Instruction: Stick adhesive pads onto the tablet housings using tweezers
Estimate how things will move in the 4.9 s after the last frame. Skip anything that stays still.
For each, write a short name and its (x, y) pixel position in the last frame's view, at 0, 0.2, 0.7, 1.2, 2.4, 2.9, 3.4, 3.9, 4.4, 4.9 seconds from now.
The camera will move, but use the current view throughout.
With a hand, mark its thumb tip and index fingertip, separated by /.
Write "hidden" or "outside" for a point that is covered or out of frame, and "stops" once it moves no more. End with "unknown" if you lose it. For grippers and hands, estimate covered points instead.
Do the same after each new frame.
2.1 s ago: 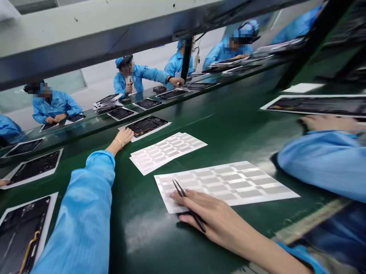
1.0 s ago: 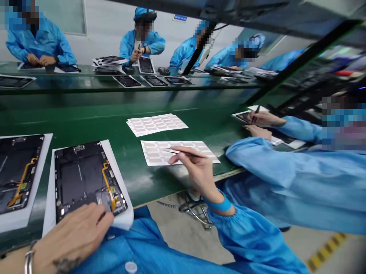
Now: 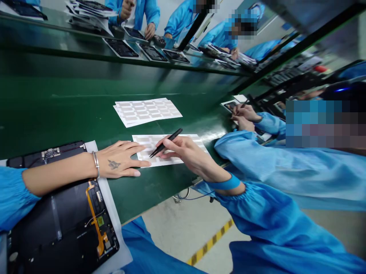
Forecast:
black tweezers: (166, 142) (163, 143) (170, 145) (160, 145) (75, 135) (75, 132) (73, 132) (72, 132) (71, 133) (75, 131)
small silver adhesive pad: hidden hidden hidden hidden (61, 163) (66, 157) stops
left hand: (140, 174)/(149, 166) (139, 173)/(149, 166) (140, 174)/(151, 169) (112, 183)/(125, 166) (46, 162)/(56, 159) (49, 164)/(61, 161) (49, 163)/(62, 160) (48, 164)/(63, 158) stops
right hand: (161, 140)/(155, 148) (158, 140)/(153, 148) (169, 140)/(162, 148) (155, 143)/(153, 149) (59, 135)/(79, 147) (61, 129)/(79, 143) (59, 130)/(79, 144) (58, 131)/(79, 145) (57, 132)/(77, 144) (59, 132)/(75, 143)

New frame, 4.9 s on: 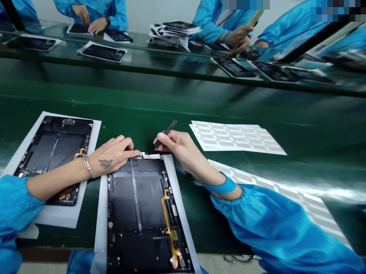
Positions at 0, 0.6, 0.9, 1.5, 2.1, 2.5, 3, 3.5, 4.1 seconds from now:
black tweezers: (165, 135) (161, 144) (161, 149) (181, 138) (181, 141) (188, 137) (172, 145) (167, 149) (169, 150)
left hand: (126, 155)/(139, 154) (126, 155)/(139, 154) (126, 155)/(139, 154) (125, 155)/(142, 155) (126, 156)/(142, 155) (127, 155)/(143, 154) (139, 166)/(150, 158) (127, 159)/(142, 158) (128, 159)/(142, 158)
right hand: (155, 133)/(155, 144) (153, 144)/(148, 150) (152, 150)/(146, 154) (172, 137)/(165, 145) (175, 137)/(172, 148) (180, 134)/(172, 141) (170, 142)/(159, 149) (161, 149)/(154, 157) (161, 150)/(154, 156)

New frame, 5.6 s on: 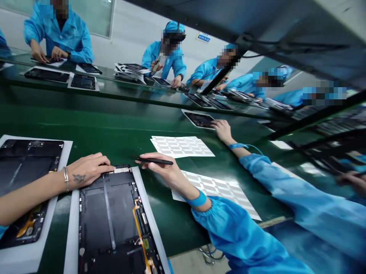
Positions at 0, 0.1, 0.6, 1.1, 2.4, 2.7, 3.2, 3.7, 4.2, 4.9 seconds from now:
black tweezers: (154, 161) (156, 162) (152, 155) (134, 179) (132, 175) (159, 142) (163, 140) (154, 128) (152, 134) (149, 143)
black tablet housing on white liner: (116, 225) (116, 225) (116, 225) (116, 225) (116, 225) (120, 234) (101, 165) (58, 106) (51, 103) (51, 103)
black tablet housing on white liner: (200, 119) (200, 119) (200, 119) (200, 119) (200, 119) (200, 119) (200, 119) (200, 119) (181, 113) (130, 135)
small silver adhesive pad: (122, 170) (122, 170) (122, 170) (122, 170) (122, 170) (124, 176) (94, 123) hidden hidden hidden
left hand: (102, 169)/(114, 171) (103, 169)/(114, 171) (103, 171)/(114, 173) (104, 172)/(113, 174) (104, 165)/(98, 166) (99, 165)/(95, 169) (82, 131)/(77, 130) (58, 103)/(53, 93) (99, 157)/(107, 149) (114, 143)/(120, 139)
right hand: (147, 165)/(140, 158) (147, 164)/(143, 160) (141, 157)/(136, 156) (129, 178)/(119, 176) (128, 172)/(120, 171) (153, 142)/(145, 142) (159, 138)/(150, 136) (147, 129)/(144, 126) (157, 114)/(160, 110) (147, 147)/(136, 138)

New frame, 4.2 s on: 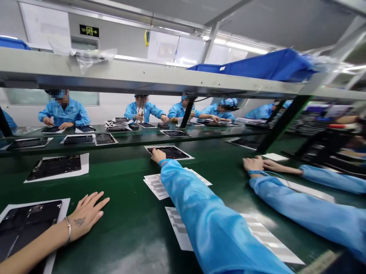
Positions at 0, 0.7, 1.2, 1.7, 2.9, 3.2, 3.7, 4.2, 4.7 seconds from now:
black tweezers: (145, 178) (142, 189) (222, 215) (208, 214) (204, 208) (180, 201) (135, 206) stops
black tablet housing on white liner: (170, 153) (124, 183) outside outside stops
small silver adhesive pad: hidden hidden hidden hidden (190, 225) (168, 215) (126, 228) stops
left hand: (100, 211)/(108, 200) (111, 193)/(117, 188) outside (186, 256)/(194, 240) (192, 268)/(203, 254) (114, 217)/(118, 211) (104, 234)/(114, 232) stops
right hand: (150, 156)/(152, 152) (141, 194)/(130, 185) (215, 211)/(209, 215) (200, 213)/(196, 218) (200, 207)/(198, 214) (173, 196)/(174, 203) (127, 206)/(133, 217) (125, 205)/(131, 215) (125, 206)/(129, 214)

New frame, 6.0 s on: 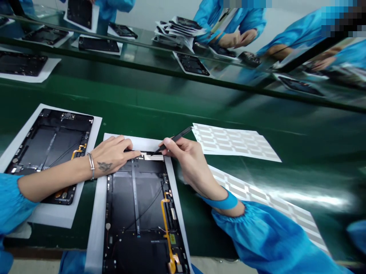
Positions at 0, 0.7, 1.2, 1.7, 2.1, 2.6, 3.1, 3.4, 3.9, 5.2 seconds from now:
black tweezers: (173, 140) (171, 145) (164, 154) (165, 154) (185, 143) (187, 143) (185, 143) (183, 143) (191, 138) (187, 153)
left hand: (126, 155)/(139, 154) (123, 155)/(138, 153) (126, 155)/(139, 154) (124, 155)/(138, 154) (121, 155)/(142, 154) (122, 155)/(143, 155) (124, 155)/(143, 155) (122, 154)/(142, 154) (133, 152)/(151, 157) (121, 159)/(139, 160)
right hand: (162, 138)/(159, 147) (162, 143)/(156, 151) (153, 154)/(147, 155) (155, 154)/(149, 156) (178, 140)/(170, 147) (178, 140)/(171, 148) (176, 140)/(169, 149) (175, 140)/(169, 148) (185, 133)/(178, 144) (175, 155)/(169, 159)

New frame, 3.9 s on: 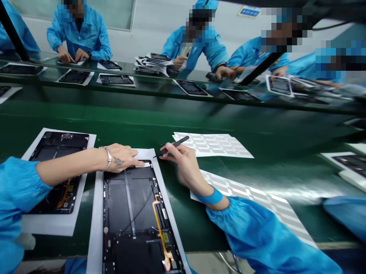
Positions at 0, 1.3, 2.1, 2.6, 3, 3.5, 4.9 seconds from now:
black tweezers: (172, 146) (171, 159) (163, 171) (162, 163) (148, 166) (183, 134) (209, 129)
black tablet housing on white liner: (136, 219) (136, 219) (136, 219) (136, 219) (136, 219) (135, 199) (106, 112)
black tablet housing on white liner: (56, 170) (56, 170) (56, 170) (56, 170) (56, 170) (56, 170) (55, 179)
small silver adhesive pad: (145, 164) (141, 165) (141, 165) (141, 165) (141, 165) (141, 157) hidden
left hand: (127, 163)/(144, 166) (117, 170)/(133, 170) (148, 161)/(148, 155) (132, 160)/(142, 153) (134, 161)/(141, 149) (119, 149)/(116, 150) (24, 170)/(20, 169)
right hand: (165, 143)/(163, 152) (161, 161)/(158, 166) (157, 168)/(147, 166) (156, 166)/(147, 165) (144, 169)/(136, 169) (178, 131)/(169, 130) (203, 126)/(188, 125)

